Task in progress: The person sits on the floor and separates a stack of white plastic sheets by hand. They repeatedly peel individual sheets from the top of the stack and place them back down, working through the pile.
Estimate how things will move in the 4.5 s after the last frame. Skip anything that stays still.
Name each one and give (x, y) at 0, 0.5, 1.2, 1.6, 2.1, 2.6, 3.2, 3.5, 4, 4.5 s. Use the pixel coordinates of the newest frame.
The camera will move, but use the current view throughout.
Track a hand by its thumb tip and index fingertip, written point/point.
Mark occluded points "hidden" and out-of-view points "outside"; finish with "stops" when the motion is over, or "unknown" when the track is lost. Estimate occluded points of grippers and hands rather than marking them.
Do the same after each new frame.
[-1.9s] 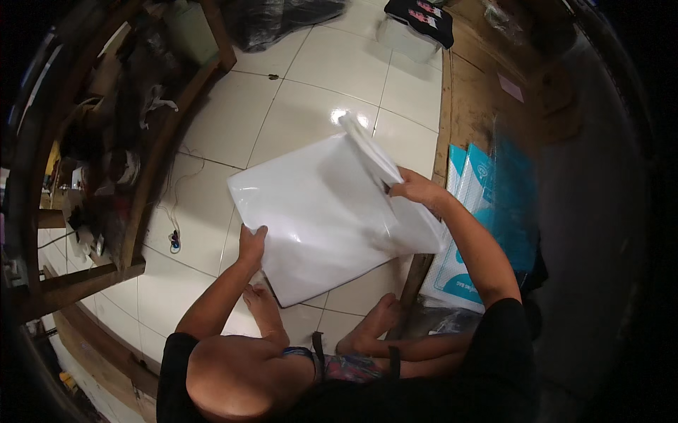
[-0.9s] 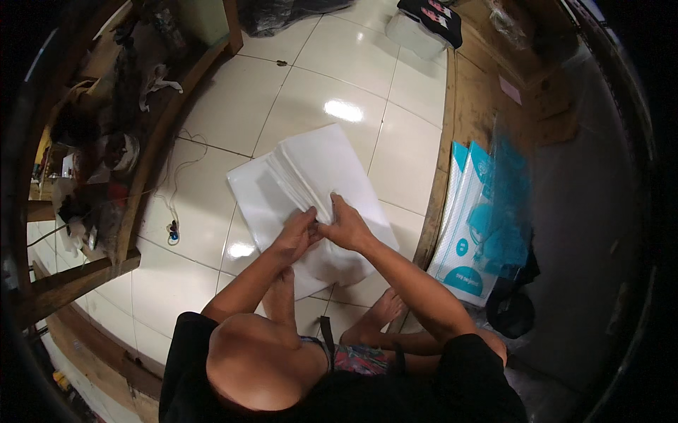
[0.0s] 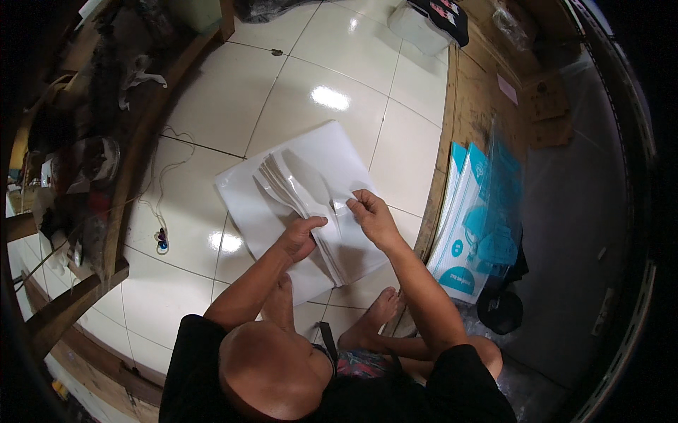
stack of white plastic sheets: (302, 205) (308, 204) (306, 204) (309, 204) (311, 203) (312, 202) (316, 201) (309, 204) (310, 204) (316, 202)
right hand: (348, 202)/(345, 200) (354, 211)/(354, 205) (349, 207)/(350, 201) (340, 218)/(348, 199) (354, 200)/(352, 196) (359, 199)/(355, 193) (356, 200)/(354, 188) (354, 204)/(356, 192) (355, 197)/(352, 194) (358, 198)/(356, 187)

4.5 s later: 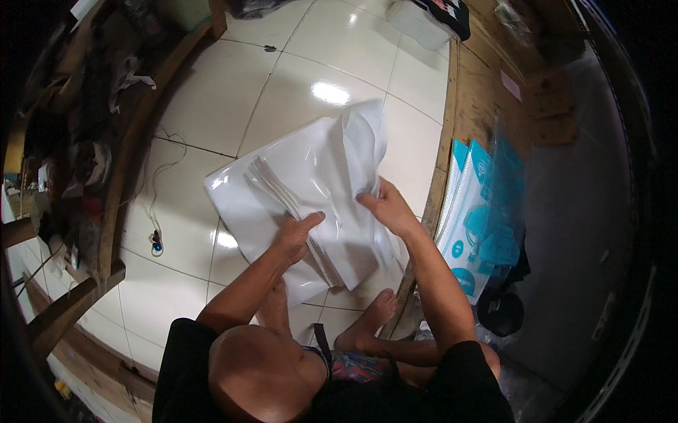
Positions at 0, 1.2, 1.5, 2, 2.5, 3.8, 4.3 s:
right hand: (353, 199)/(351, 186) (345, 200)/(344, 190) (333, 214)/(339, 195) (330, 221)/(333, 205) (326, 227)/(331, 199) (349, 199)/(350, 187) (339, 209)/(342, 193)

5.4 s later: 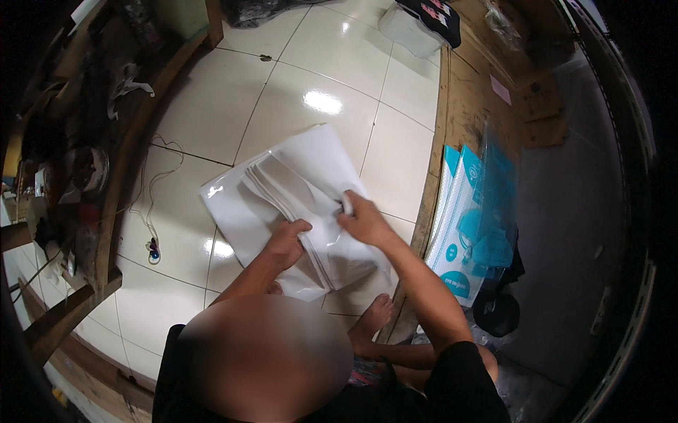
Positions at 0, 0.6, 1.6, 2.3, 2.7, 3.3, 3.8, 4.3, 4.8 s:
stack of white plastic sheets: (298, 210) (300, 206) (310, 200) (299, 205) (308, 198) (310, 200) (303, 205) stops
right hand: (332, 222)/(341, 199) (341, 209)/(342, 190) (356, 194)/(354, 176) (326, 222)/(333, 193) (359, 190)/(356, 174) (358, 194)/(355, 179) (351, 207)/(350, 191) (345, 204)/(343, 189) (337, 213)/(340, 195)

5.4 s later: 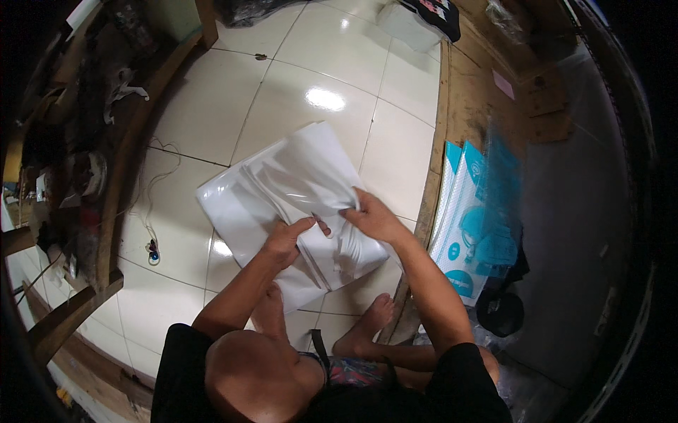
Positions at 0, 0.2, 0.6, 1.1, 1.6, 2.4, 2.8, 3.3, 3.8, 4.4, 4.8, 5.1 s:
right hand: (342, 210)/(337, 193) (350, 205)/(346, 191) (337, 211)/(338, 201) (344, 208)/(342, 197) (317, 231)/(325, 207) (343, 203)/(340, 193) (332, 222)/(335, 201) (322, 224)/(326, 207) (315, 229)/(319, 208) (316, 234)/(319, 207) (337, 216)/(337, 191) (328, 221)/(328, 200)

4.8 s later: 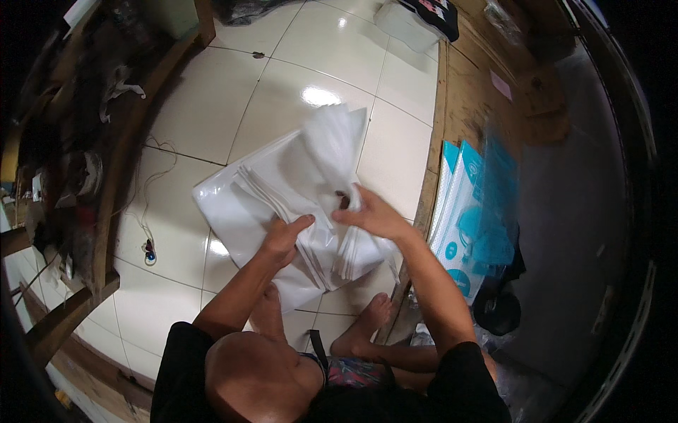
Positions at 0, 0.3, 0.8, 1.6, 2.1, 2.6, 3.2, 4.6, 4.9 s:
stack of white plastic sheets: (301, 205) (292, 209) (292, 209) (299, 205) (295, 207) (296, 207) (294, 209) (297, 216) (289, 216)
left hand: (311, 217)/(314, 212) (306, 209)/(313, 208) (312, 214)/(316, 207) (309, 221)/(315, 214) (315, 212)/(317, 206) (317, 209)/(316, 205) (306, 218)/(315, 212) (313, 217)/(313, 209) (326, 209)/(326, 204)
right hand: (335, 215)/(335, 190) (326, 221)/(326, 200) (323, 220)/(324, 200) (361, 201)/(352, 186) (332, 215)/(332, 199) (326, 218)/(328, 201) (335, 212)/(341, 191) (354, 201)/(354, 188) (323, 225)/(324, 208)

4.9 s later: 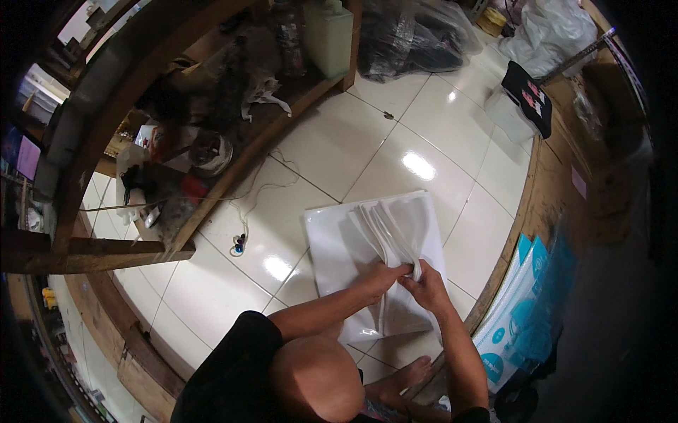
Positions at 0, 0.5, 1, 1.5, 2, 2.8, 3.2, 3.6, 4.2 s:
left hand: (411, 267)/(411, 263) (404, 271)/(405, 269) (399, 270)/(401, 266) (396, 268)/(399, 265) (393, 268)/(398, 266) (403, 266)/(405, 265) (398, 269)/(399, 263) stops
right hand: (403, 280)/(408, 266) (416, 273)/(418, 262) (441, 272)/(441, 259) (438, 263)/(438, 253) (432, 270)/(432, 256) (397, 284)/(410, 260) (417, 273)/(423, 257) (429, 268)/(432, 255) (423, 273)/(431, 257)

